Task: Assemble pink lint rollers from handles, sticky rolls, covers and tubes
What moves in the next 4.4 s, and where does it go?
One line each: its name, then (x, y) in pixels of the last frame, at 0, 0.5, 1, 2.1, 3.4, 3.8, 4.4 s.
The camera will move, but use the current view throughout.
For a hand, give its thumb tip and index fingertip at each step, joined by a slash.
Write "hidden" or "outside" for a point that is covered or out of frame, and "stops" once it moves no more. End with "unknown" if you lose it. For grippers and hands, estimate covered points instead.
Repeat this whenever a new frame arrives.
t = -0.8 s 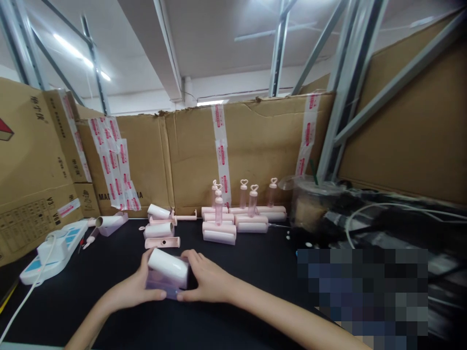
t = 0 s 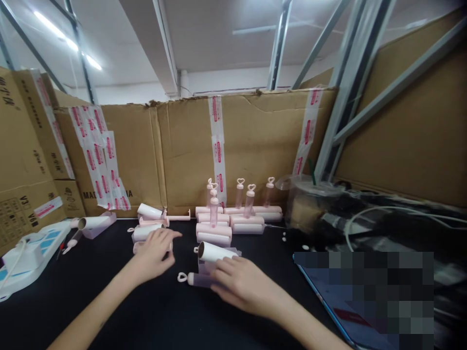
white sticky roll: (217, 255) (217, 255) (217, 255) (217, 255) (217, 255) (216, 254) (194, 250)
pink roller frame: (146, 247) (166, 249) (185, 265) (181, 283) (193, 258) (175, 253) (189, 302)
tube handle with heart loop: (200, 280) (199, 291) (218, 255) (204, 280) (179, 269) (157, 292) (148, 312)
left hand: (170, 255)/(181, 237) (170, 256)/(172, 248) (186, 242)/(194, 246) (178, 252)/(193, 263) (174, 259)/(197, 253) (180, 261)/(176, 266) (187, 272)/(182, 234)
right hand: (218, 283)/(214, 279) (217, 306)/(207, 291) (218, 266)/(208, 246) (209, 295)/(200, 275) (207, 284)/(203, 269) (213, 251)/(208, 243) (198, 237)/(188, 237)

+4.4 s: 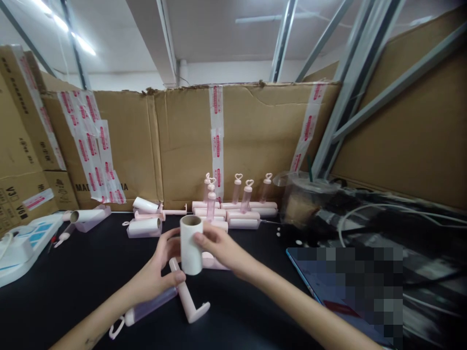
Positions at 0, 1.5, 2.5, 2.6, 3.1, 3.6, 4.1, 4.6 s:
white sticky roll: (191, 245) (189, 280) (169, 240) (166, 237) (167, 233) (168, 236) (211, 231) (191, 250)
pink roller frame: (186, 296) (186, 296) (186, 296) (186, 296) (186, 296) (186, 296) (185, 292) (186, 270)
tube handle with heart loop: (148, 307) (148, 307) (148, 307) (148, 307) (148, 307) (148, 307) (146, 310) (171, 304)
round pink end cap: hidden (199, 253) (150, 232) (146, 236) (146, 235) (145, 234) (186, 228) hidden
round pink end cap: hidden hidden (202, 229) (195, 232) (190, 232) (193, 237) hidden hidden
left hand: (183, 267)/(179, 228) (189, 293)/(190, 243) (165, 232)/(161, 221) (164, 234)/(157, 220) (161, 230)/(161, 219) (163, 232)/(166, 220) (183, 272)/(183, 254) (184, 263)/(173, 239)
right hand: (196, 232)/(185, 231) (198, 245)/(195, 241) (208, 227)/(206, 220) (201, 236)/(198, 231) (191, 261)/(192, 227) (191, 270)/(198, 228) (216, 234)/(217, 222) (196, 257)/(196, 240)

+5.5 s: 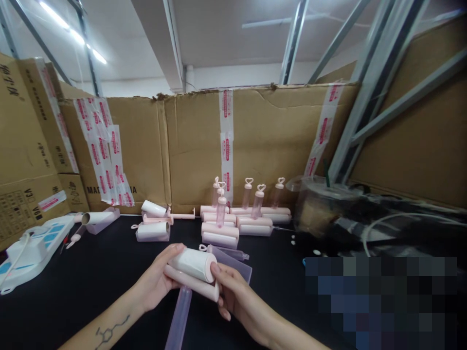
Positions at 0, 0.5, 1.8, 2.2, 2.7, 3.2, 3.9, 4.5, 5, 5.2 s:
white sticky roll: (193, 263) (195, 268) (195, 268) (185, 249) (178, 239) (178, 236) (182, 242) (183, 244) (185, 244) (196, 231)
pink roller frame: (191, 282) (197, 285) (200, 288) (188, 262) (183, 248) (186, 242) (192, 251) (195, 253) (196, 254) (209, 240)
tube handle with heart loop: (179, 320) (186, 334) hidden hidden hidden hidden (225, 264) (226, 266) (228, 266) (242, 248)
left hand: (182, 243)/(185, 247) (188, 251)/(188, 254) (189, 252)/(193, 258) (178, 240)/(181, 239) (170, 238)/(172, 230) (176, 243)/(180, 234) (190, 257)/(185, 243) (192, 261)/(187, 245) (186, 258)/(193, 248) (175, 254)/(195, 238)
right hand: (210, 263)/(211, 279) (213, 254)/(213, 269) (212, 251)/(213, 271) (227, 272)/(224, 278) unknown

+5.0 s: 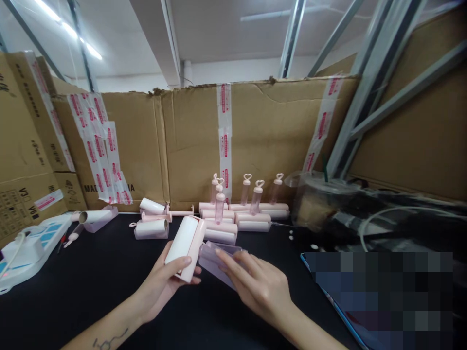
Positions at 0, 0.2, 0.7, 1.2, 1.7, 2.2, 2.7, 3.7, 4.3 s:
white sticky roll: (182, 241) (193, 228) (225, 282) (222, 288) (219, 287) (220, 295) (231, 308) (265, 244) (264, 239)
clear purple roller cover: (216, 267) (216, 267) (233, 286) (225, 294) (223, 296) (222, 298) (231, 312) (265, 247) (266, 242)
pink roller frame: (194, 251) (207, 237) (231, 267) (227, 268) (225, 268) (225, 276) (228, 282) (257, 229) (260, 229)
tube handle with heart loop: (226, 262) (240, 244) (248, 252) (232, 247) (230, 248) (227, 254) (228, 259) (266, 206) (264, 210)
tube handle with heart loop: (227, 248) (227, 248) (227, 248) (227, 248) (227, 248) (227, 248) (227, 248) (227, 248) (230, 264)
white sticky roll: (151, 228) (151, 228) (151, 228) (151, 228) (151, 228) (151, 228) (151, 228) (151, 228) (163, 237)
clear purple roller cover: (151, 235) (151, 235) (151, 235) (151, 235) (151, 235) (151, 235) (151, 235) (151, 235) (166, 244)
left hand: (184, 255)/(191, 245) (173, 252)/(193, 235) (210, 290)/(203, 254) (209, 294)/(205, 259) (207, 296)/(204, 264) (207, 299)/(206, 265) (207, 302)/(206, 264) (192, 258)/(193, 242) (162, 242)/(163, 230)
right hand: (232, 263)/(218, 248) (241, 249)/(234, 230) (249, 260)/(254, 252) (233, 270)/(245, 248) (231, 267)/(245, 247) (225, 278)/(241, 253) (231, 293)/(236, 261) (238, 212)/(240, 212) (234, 269)/(228, 261)

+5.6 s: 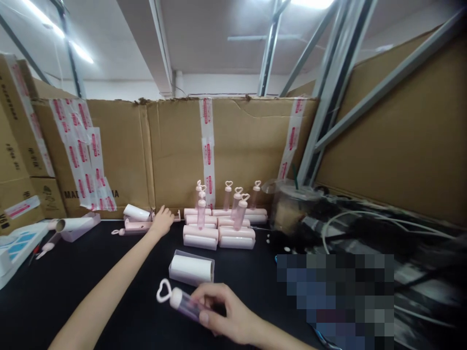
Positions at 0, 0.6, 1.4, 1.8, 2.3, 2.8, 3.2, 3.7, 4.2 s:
tube handle with heart loop: (190, 306) (240, 252) (202, 286) (207, 279) (131, 292) (140, 305) (144, 303) (147, 299) (147, 299)
white sticky roll: (192, 267) (192, 267) (192, 267) (192, 267) (192, 267) (198, 267) (214, 262) (172, 249) (180, 254)
clear purple roller cover: (192, 274) (192, 274) (192, 274) (193, 276) (194, 278) (199, 278) (211, 285) stops
pink roller frame: (171, 218) (169, 261) (176, 290) (181, 275) (165, 257) (180, 294) (179, 293) (180, 298) (180, 298)
round pink end cap: hidden hidden hidden hidden hidden hidden (225, 291) (225, 291) (208, 249)
left hand: (181, 215)/(182, 209) (166, 240)/(178, 242) (179, 266)/(184, 268) (164, 249)/(195, 262) (161, 267)/(161, 268) (173, 303)/(171, 292) (182, 280)/(181, 263) (175, 256)/(171, 236) (183, 263)/(174, 246)
right hand: (200, 314)/(191, 305) (238, 251)/(229, 248) (205, 291)/(192, 277) (202, 281)/(197, 265) (200, 265)/(198, 249) (219, 274)/(212, 256) (235, 261)/(230, 250) (230, 280)/(224, 278) (211, 242)/(214, 242)

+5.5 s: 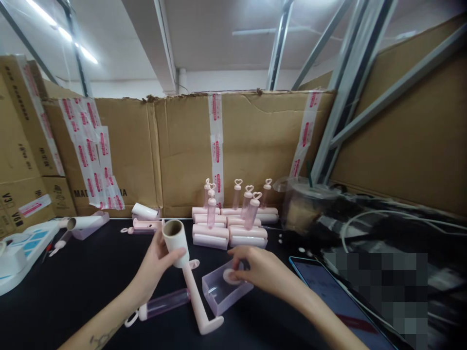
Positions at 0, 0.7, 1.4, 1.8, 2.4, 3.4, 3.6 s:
tube handle with heart loop: (163, 304) (163, 304) (163, 304) (159, 312) (177, 339) (196, 329) (194, 320)
white sticky roll: (176, 243) (194, 267) (239, 270) (230, 272) (229, 300) (199, 273) (194, 270)
pink roller frame: (196, 299) (196, 299) (196, 299) (193, 304) (211, 318) (200, 294) (195, 289)
round pink end cap: hidden hidden (224, 240) (221, 240) (203, 270) hidden hidden
round pink end cap: (231, 276) (206, 264) (250, 294) (237, 303) (254, 324) (225, 276) (217, 272)
left hand: (181, 246)/(175, 224) (198, 278)/(201, 252) (192, 269)/(184, 235) (189, 269)/(189, 264) (200, 284)/(199, 268) (194, 258)/(195, 268) (189, 254)/(189, 265)
right hand: (232, 272)/(235, 271) (212, 260)/(209, 253) (231, 239)/(218, 245) (223, 246)/(216, 241) (212, 269)/(214, 271) (224, 250)/(223, 268) (213, 259)/(212, 276)

